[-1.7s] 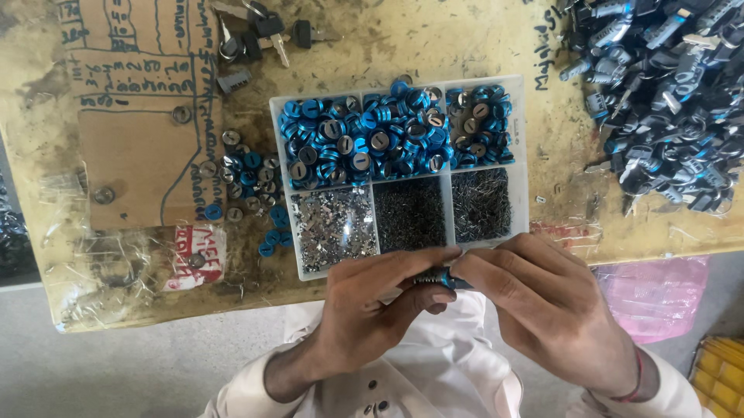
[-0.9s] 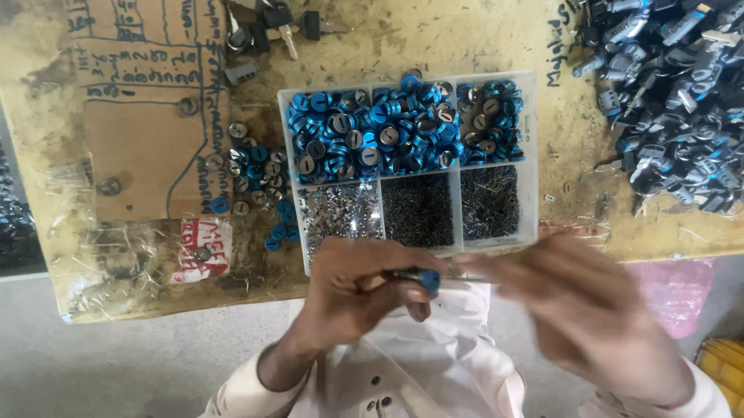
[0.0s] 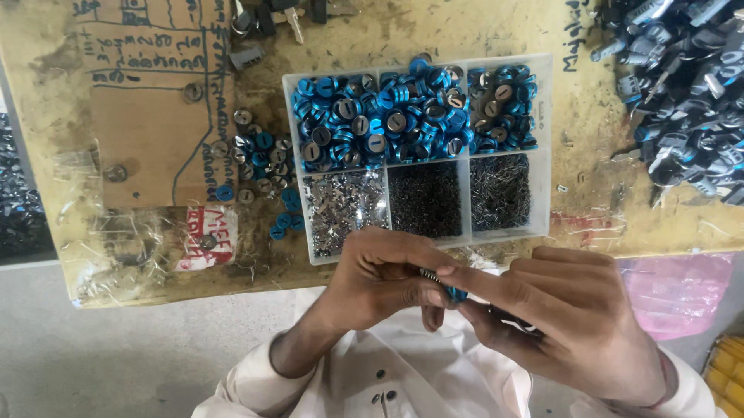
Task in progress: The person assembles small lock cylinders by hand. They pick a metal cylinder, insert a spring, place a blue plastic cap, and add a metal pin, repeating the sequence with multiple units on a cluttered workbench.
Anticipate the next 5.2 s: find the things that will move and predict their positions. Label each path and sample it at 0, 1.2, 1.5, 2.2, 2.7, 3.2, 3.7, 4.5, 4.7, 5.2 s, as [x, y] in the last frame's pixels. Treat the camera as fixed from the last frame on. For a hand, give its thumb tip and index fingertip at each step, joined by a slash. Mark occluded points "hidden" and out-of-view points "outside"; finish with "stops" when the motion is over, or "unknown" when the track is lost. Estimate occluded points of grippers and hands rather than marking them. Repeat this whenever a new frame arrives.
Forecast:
metal lock cylinder: [432, 278] [433, 279] [442, 316] [419, 278] [423, 278] [420, 282] [421, 283] [408, 273] stops
black-headed key: [511, 319] [632, 234] [433, 176] [505, 297] [509, 288] [507, 283] [510, 278] [503, 285] [504, 270] [506, 288]
blue slotted cap: [456, 291] [589, 231] hidden hidden hidden hidden hidden hidden hidden hidden
left hand: [439, 294]/[452, 271] [428, 284]/[452, 271] [436, 324]/[456, 316] [418, 286]/[438, 269] [419, 289]/[426, 257] [419, 294]/[415, 270] [418, 294]/[416, 271] [411, 283]/[410, 246] [414, 286]/[410, 252] [407, 283]/[402, 246]
right hand: [475, 314]/[457, 262] [588, 243]/[567, 198] [416, 200]/[386, 165] [459, 288]/[459, 266] [457, 284]/[457, 262] [454, 283]/[453, 271] [455, 290]/[450, 274] [448, 275]/[438, 253] [453, 277]/[445, 259] [451, 284]/[437, 268]

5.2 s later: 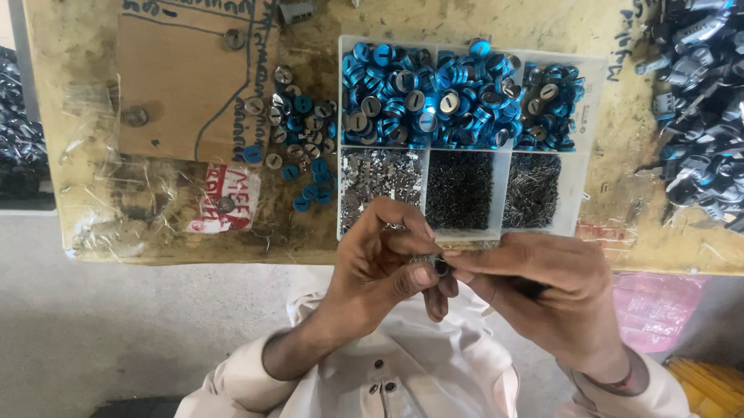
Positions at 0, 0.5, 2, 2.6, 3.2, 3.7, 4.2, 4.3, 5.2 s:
metal lock cylinder: [431, 264] [440, 276] [438, 277] [437, 277] [428, 281] [440, 297] [443, 289] [443, 288] [436, 286]
black-headed key: [527, 286] [529, 288] hidden hidden hidden [551, 275] [553, 104] [606, 113] [517, 280]
left hand: [427, 271]/[423, 234] [430, 278]/[434, 260] [428, 276]/[429, 261] [427, 283]/[433, 261] [428, 288]/[429, 269] [424, 302]/[427, 285] [429, 296]/[429, 278] [429, 292]/[429, 275] [438, 298]/[435, 269]
right hand: [468, 277]/[459, 260] [467, 287]/[466, 265] [459, 275]/[475, 276] [449, 290]/[465, 284] [446, 297]/[455, 277] [507, 244]/[520, 228] [552, 99]/[554, 92] [567, 102]/[570, 104] [461, 297]/[466, 276]

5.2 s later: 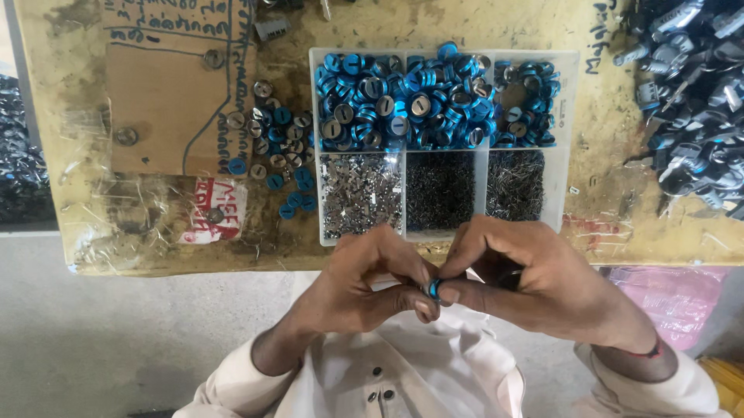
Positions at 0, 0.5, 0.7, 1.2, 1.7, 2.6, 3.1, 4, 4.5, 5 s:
black-headed key: [507, 279] [510, 269] [596, 253] [516, 278] [454, 298] hidden hidden hidden hidden hidden
metal lock cylinder: hidden hidden hidden hidden hidden hidden hidden [443, 264] [430, 242] [442, 246]
black-headed key: hidden hidden hidden hidden hidden hidden hidden [475, 282] [462, 253] [479, 254]
blue slotted cap: hidden hidden hidden hidden hidden hidden hidden [458, 269] [442, 247] [460, 252]
left hand: [429, 299]/[423, 270] [427, 290]/[436, 268] [434, 294]/[437, 272] [436, 294]/[436, 271] [428, 294]/[418, 240] [427, 279]/[448, 221] [432, 246]/[447, 209] [447, 273]/[458, 260] [430, 244]/[446, 235] [441, 255]/[457, 235]
right hand: [451, 298]/[456, 276] [465, 273]/[487, 221] [639, 218]/[566, 226] [460, 280]/[458, 274] [436, 312]/[416, 284] [693, 64]/[728, 7] [645, 59]/[659, 43] [482, 288]/[481, 263] [613, 50]/[624, 43] unknown

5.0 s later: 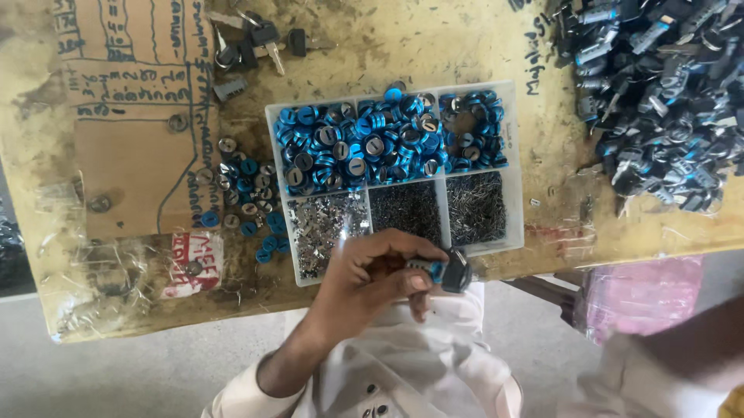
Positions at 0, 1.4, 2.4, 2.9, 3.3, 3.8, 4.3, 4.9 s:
metal lock cylinder: [420, 268] [401, 289] [320, 260] [282, 247] [301, 257] [348, 276] [380, 283] [396, 274]
black-headed key: [456, 272] [487, 296] [395, 252] [350, 231] [338, 175] [395, 236] [445, 290] [477, 285]
blue slotted cap: [437, 272] [418, 291] [295, 237] [307, 232] hidden hidden hidden hidden
left hand: [420, 277]/[433, 256] [412, 301]/[427, 278] [299, 250]/[302, 220] [275, 258]/[283, 228] [284, 273]/[312, 236] [339, 286]/[363, 260] [365, 284]/[380, 274] [383, 273]/[398, 265]

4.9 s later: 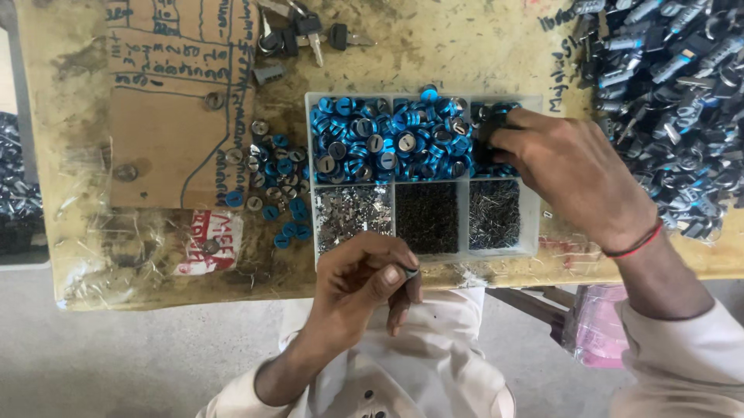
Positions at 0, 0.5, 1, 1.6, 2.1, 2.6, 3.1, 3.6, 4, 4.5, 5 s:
metal lock cylinder: [408, 272] [430, 291] [435, 291] [419, 300] [407, 307] [423, 328] [430, 332] hidden hidden hidden [453, 326]
black-headed key: [485, 290] [512, 288] [504, 281] [495, 281] [473, 286] [480, 298] [488, 305] [491, 315] [496, 324] [533, 312] [520, 316]
blue slotted cap: hidden [460, 301] [445, 289] [437, 291] [417, 310] [435, 333] [441, 336] [447, 344] [453, 353] [474, 343] hidden
left hand: [396, 270]/[410, 263] [415, 288]/[428, 284] [419, 288]/[431, 286] [410, 300]/[418, 296] [408, 314]/[412, 263] [427, 337]/[432, 291] [436, 348]/[450, 302] [446, 363]/[461, 325] [425, 355]/[463, 318] [449, 354]/[471, 305] [433, 349]/[465, 329]
right hand: [519, 157]/[499, 143] [475, 301]/[467, 281] [458, 291]/[446, 280] [448, 289]/[438, 282] [427, 309]/[439, 268] [449, 323]/[448, 304] [456, 325]/[453, 314] [466, 331]/[458, 325] [477, 342]/[458, 326] [495, 326]/[488, 291] [479, 327]/[471, 312]

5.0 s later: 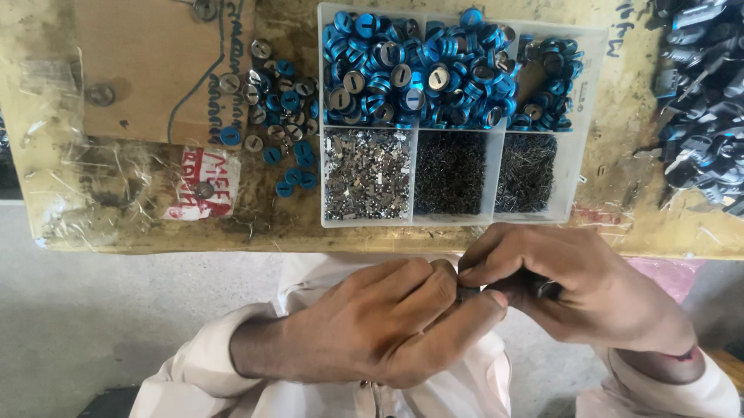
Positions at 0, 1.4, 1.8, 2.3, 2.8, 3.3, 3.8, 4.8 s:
metal lock cylinder: [467, 293] [468, 291] [472, 297] [459, 296] [448, 286] [438, 276] [434, 285] [440, 283]
black-headed key: [539, 287] [541, 286] [544, 291] [528, 290] [517, 266] [556, 252] [583, 283] [543, 290]
blue slotted cap: hidden [481, 297] [481, 301] [467, 299] [452, 296] [452, 282] [451, 292] [462, 292]
left hand: [444, 315]/[487, 298] [445, 304]/[458, 274] [432, 314]/[447, 285] [450, 293]/[441, 276] [437, 303]/[443, 281] [438, 286]/[456, 256] [436, 297]/[453, 263] [452, 305]/[460, 273]
right hand: [491, 295]/[486, 278] [486, 289]/[492, 275] [489, 298]/[501, 285] [485, 307]/[496, 285] [467, 292]/[462, 239] [531, 244]/[491, 226] [569, 307]/[546, 291] [503, 287]/[531, 278]

